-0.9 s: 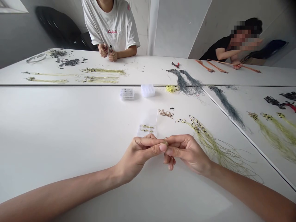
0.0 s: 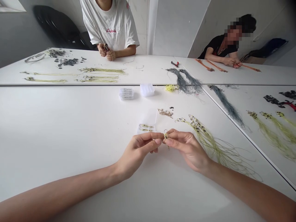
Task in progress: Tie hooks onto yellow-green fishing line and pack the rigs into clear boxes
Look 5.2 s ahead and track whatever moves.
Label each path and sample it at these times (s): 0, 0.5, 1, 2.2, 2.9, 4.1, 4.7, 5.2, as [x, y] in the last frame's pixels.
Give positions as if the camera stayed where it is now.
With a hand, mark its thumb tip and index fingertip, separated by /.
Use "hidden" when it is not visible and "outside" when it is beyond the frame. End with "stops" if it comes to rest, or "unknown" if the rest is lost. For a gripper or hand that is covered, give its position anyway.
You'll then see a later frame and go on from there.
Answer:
coiled yellow-green hook rig: [166, 137] [166, 137] [165, 139] [171, 136] [165, 141] [165, 149] stops
left hand: [161, 141]/[167, 141] [166, 146]/[171, 156] [165, 145]/[167, 159] [167, 149]/[171, 155] [163, 142]/[164, 148] [158, 140]/[160, 144] [157, 137]/[158, 147] [158, 150]/[161, 156]
right hand: [167, 142]/[167, 146] [167, 141]/[169, 149] [167, 142]/[166, 150] [172, 135]/[172, 136] [166, 147]/[166, 148] [165, 149]/[164, 151] [165, 149]/[165, 152] [163, 152]/[164, 154]

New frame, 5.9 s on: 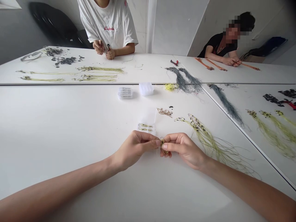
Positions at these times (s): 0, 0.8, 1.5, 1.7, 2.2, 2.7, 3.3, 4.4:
coiled yellow-green hook rig: [163, 146] [163, 144] [163, 142] [163, 142] [167, 140] stops
left hand: [162, 141]/[168, 154] [163, 140]/[168, 150] [163, 141]/[167, 146] [163, 141]/[164, 142] [165, 145]/[167, 150] [165, 144]/[172, 151] [166, 146]/[170, 157] [165, 147]/[167, 160]
right hand: [163, 147]/[161, 150] [163, 145]/[161, 148] [163, 143]/[162, 147] [164, 143]/[162, 146] [167, 140]/[168, 145] [168, 141]/[167, 142] [167, 141]/[168, 145] [166, 144]/[165, 149]

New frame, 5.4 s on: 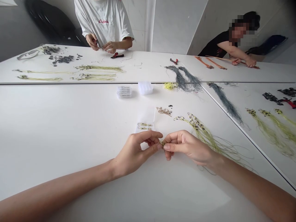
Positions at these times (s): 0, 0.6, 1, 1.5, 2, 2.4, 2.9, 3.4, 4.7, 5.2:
coiled yellow-green hook rig: [162, 144] [162, 146] [164, 151] [162, 155] [163, 148] [161, 145] [158, 147] [155, 145] [146, 132] [145, 133]
left hand: [160, 145]/[163, 139] [159, 147]/[164, 142] [162, 152]/[171, 154] [163, 156]/[168, 163] [156, 146]/[160, 152] [155, 145]/[159, 150] [158, 152]/[163, 149] [151, 144]/[154, 150] [144, 132]/[140, 140] [143, 131]/[141, 140]
right hand: [165, 147]/[163, 151] [165, 150]/[170, 144] [165, 153]/[177, 144] [165, 157]/[171, 151] [163, 142]/[163, 156] [163, 144]/[166, 154] [165, 148]/[168, 156] [160, 147]/[159, 153] [151, 137]/[148, 139] [149, 134]/[146, 136]

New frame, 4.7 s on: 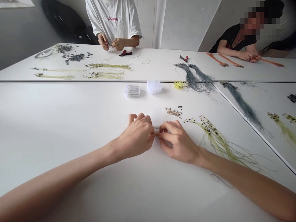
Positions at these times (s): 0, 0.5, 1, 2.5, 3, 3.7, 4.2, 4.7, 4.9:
left hand: [154, 133]/[150, 142] [154, 133]/[150, 142] [154, 134]/[150, 141] [149, 135]/[152, 141] [142, 135]/[150, 139] [145, 133]/[147, 138] [142, 134]/[147, 139] [146, 137]/[155, 140] [147, 137]/[155, 141]

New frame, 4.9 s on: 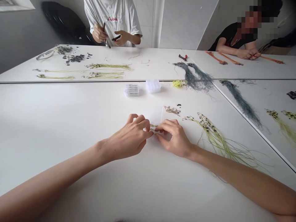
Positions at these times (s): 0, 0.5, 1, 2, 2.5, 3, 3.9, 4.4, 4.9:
coiled yellow-green hook rig: [154, 133] [153, 133] [152, 134] [153, 134] [152, 133] [154, 132] [165, 130] stops
long yellow-green line with hook: hidden hidden hidden hidden hidden hidden hidden [205, 132] [269, 65]
left hand: [145, 135]/[153, 138] [145, 135]/[151, 138] [146, 136]/[149, 140] [147, 137]/[153, 138] [148, 136]/[153, 137] [147, 136]/[155, 136] [160, 148]/[173, 146] [160, 147]/[172, 147] [159, 145]/[171, 145]
right hand: [158, 135]/[156, 136] [160, 137]/[156, 138] [159, 140]/[156, 142] [159, 133]/[157, 138] [159, 134]/[156, 137] [159, 134]/[159, 138] [206, 103]/[204, 103] [204, 111]/[202, 111] outside

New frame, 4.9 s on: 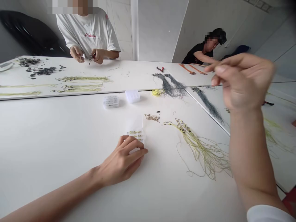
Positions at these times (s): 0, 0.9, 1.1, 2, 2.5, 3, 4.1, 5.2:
long yellow-green line with hook: [203, 83] [190, 89] [199, 90] [209, 86] [199, 111] [192, 115] [184, 126] [167, 124]
left hand: [138, 156]/[149, 154] [139, 154]/[149, 154] [139, 154]/[149, 155] [168, 142]/[167, 136] [172, 132]/[171, 135] [173, 132]/[172, 135] [180, 125]/[181, 123] [165, 132]/[167, 128]
right hand: [216, 70]/[215, 72] [207, 78]/[212, 73] [203, 83]/[206, 77] [220, 83]/[226, 76] [215, 91]/[215, 85] [205, 104]/[205, 106] [188, 118]/[186, 115] [170, 121]/[167, 120]

